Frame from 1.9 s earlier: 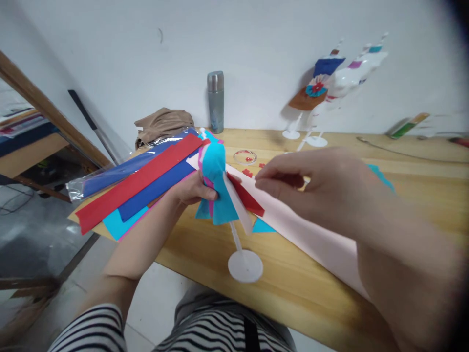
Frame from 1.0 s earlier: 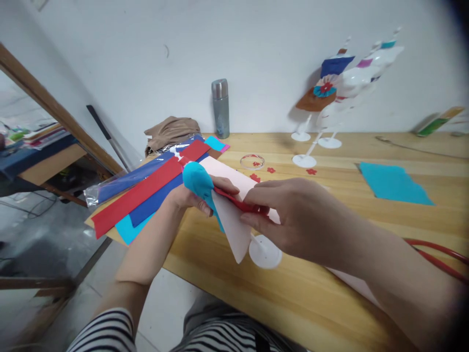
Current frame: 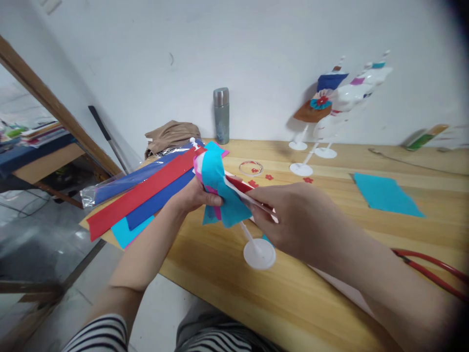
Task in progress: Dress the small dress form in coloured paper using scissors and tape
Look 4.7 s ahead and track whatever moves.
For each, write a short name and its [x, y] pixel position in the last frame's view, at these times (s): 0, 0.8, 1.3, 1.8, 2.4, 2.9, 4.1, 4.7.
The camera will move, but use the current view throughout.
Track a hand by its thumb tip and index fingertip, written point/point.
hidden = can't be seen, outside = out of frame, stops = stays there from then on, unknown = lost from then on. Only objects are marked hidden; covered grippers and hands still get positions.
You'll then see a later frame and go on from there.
small dress form in teal and magenta paper: [223, 192] [225, 192] [275, 194] [283, 198] [288, 210] [290, 202] [255, 194] [252, 191]
left hand: [222, 203]/[234, 187] [228, 203]/[238, 189] [296, 214]/[283, 197] [301, 209]/[296, 176] [289, 210]/[290, 209] [272, 188]/[277, 171] [260, 200]/[255, 188] [263, 221]/[249, 188]
right hand: [261, 210]/[267, 221] [246, 181]/[241, 182] [276, 159]/[265, 142] [282, 159]/[273, 143] [332, 127]/[296, 140] [295, 145]/[300, 156] [267, 204]/[246, 185] [294, 189]/[277, 174]

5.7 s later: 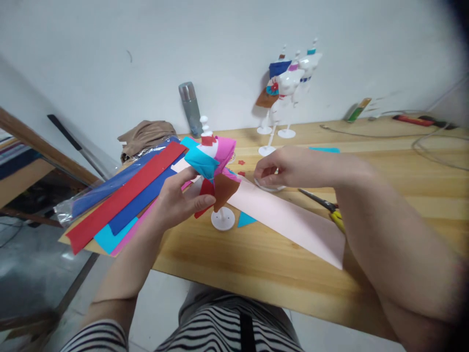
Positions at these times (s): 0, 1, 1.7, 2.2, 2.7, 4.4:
small dress form in teal and magenta paper: [213, 174] [212, 178] [214, 175] [218, 176] [215, 175] [223, 164]
left hand: [214, 197]/[213, 172] [200, 199]/[196, 195] [205, 196]/[202, 197] [205, 191]/[200, 193] [213, 179]/[202, 181] [225, 160]/[222, 161]
right hand: [264, 179]/[264, 185] [223, 196]/[215, 182] [222, 196]/[214, 185] [224, 187]/[212, 182] unknown

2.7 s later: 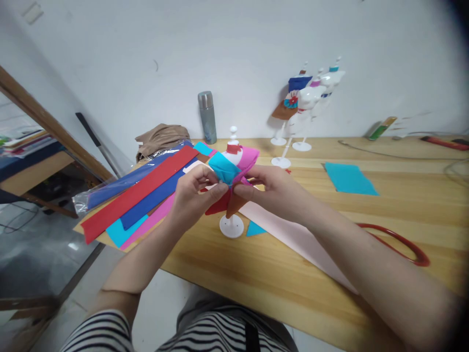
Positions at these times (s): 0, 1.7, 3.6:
small dress form in teal and magenta paper: [232, 181] [238, 171] [213, 111]
left hand: [231, 185]/[219, 185] [243, 168]/[239, 168] [215, 108]/[216, 109]

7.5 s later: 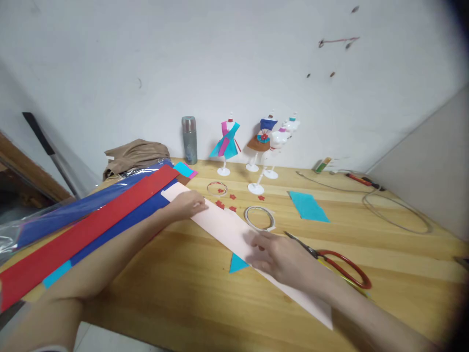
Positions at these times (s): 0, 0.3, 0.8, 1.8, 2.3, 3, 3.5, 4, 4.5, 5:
long pale pink paper sheet: [240, 238] [236, 232] [229, 230] [212, 235] [208, 253] stops
teal paper triangle: [237, 263] [237, 263] [237, 263] [234, 273] [233, 265] [227, 255] [220, 270] [220, 270] [224, 279] [224, 279]
folded dark blue paper piece: hidden hidden [199, 206] [199, 206] [199, 206] [199, 206] [199, 207] [199, 199] [203, 202] [228, 235]
narrow red paper strip: hidden hidden [212, 209] [212, 209] [212, 209] [212, 209] [211, 208] [200, 189] [199, 195] [224, 234]
left hand: [208, 206]/[202, 209] [202, 229]/[206, 235] [198, 212]/[199, 218] [222, 274]/[220, 282] [230, 259]/[225, 262] [220, 244]/[213, 255] [189, 212]/[190, 214] [195, 197]/[188, 207] [205, 206]/[199, 213] [217, 242]/[214, 242]
right hand: [255, 258]/[251, 251] [255, 256]/[251, 257] [263, 253]/[253, 250] [252, 262]/[246, 256] [243, 254]/[244, 252] [226, 243]/[234, 246] [224, 258]/[228, 265] [222, 258]/[226, 264] [222, 253]/[218, 239] [226, 241]/[233, 250]

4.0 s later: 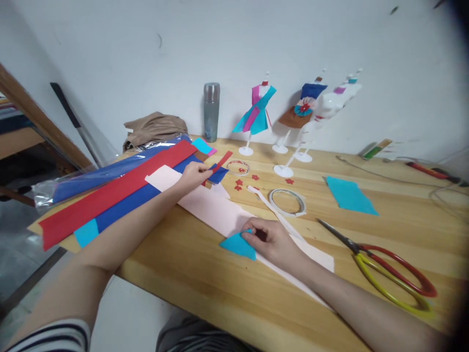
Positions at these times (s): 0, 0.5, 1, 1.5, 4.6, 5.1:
small dress form in teal and magenta paper: [256, 111] [256, 111] [256, 111] [256, 111] hidden [253, 179]
teal paper triangle: [240, 245] [246, 256] stops
folded dark blue paper piece: [218, 175] [223, 176] [250, 213] [247, 214] [269, 194] [282, 187]
narrow red paper strip: [219, 164] [220, 169] [248, 213] [216, 214] stops
left hand: [213, 172]/[206, 181] [226, 179]/[219, 187] [238, 217]/[234, 218] [191, 177]/[188, 183] unknown
right hand: [241, 235]/[245, 242] [242, 230]/[238, 216] [248, 217]/[255, 228] [250, 218]/[255, 228] [275, 202]/[279, 209] [289, 193]/[292, 204]

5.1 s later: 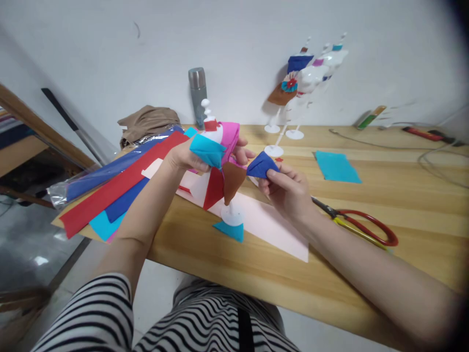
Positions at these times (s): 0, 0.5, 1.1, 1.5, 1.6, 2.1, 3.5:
small dress form in teal and magenta paper: [220, 161] [247, 156] [251, 156] [243, 163] [242, 164] [220, 173] [223, 199]
folded dark blue paper piece: [261, 166] [300, 142] [322, 123] [287, 209] [274, 218] [266, 215] [245, 188]
left hand: [205, 177]/[230, 149] [249, 151]/[245, 143] [245, 165]/[262, 148] [238, 175]/[248, 158] [237, 176]/[247, 157] [217, 192]/[227, 162] [257, 205]/[249, 197]
right hand: [263, 170]/[268, 180] [299, 143]/[304, 156] [326, 133]/[325, 138] [298, 206]/[300, 209] [281, 217]/[282, 216] [272, 217]/[281, 219] [244, 197]/[255, 200]

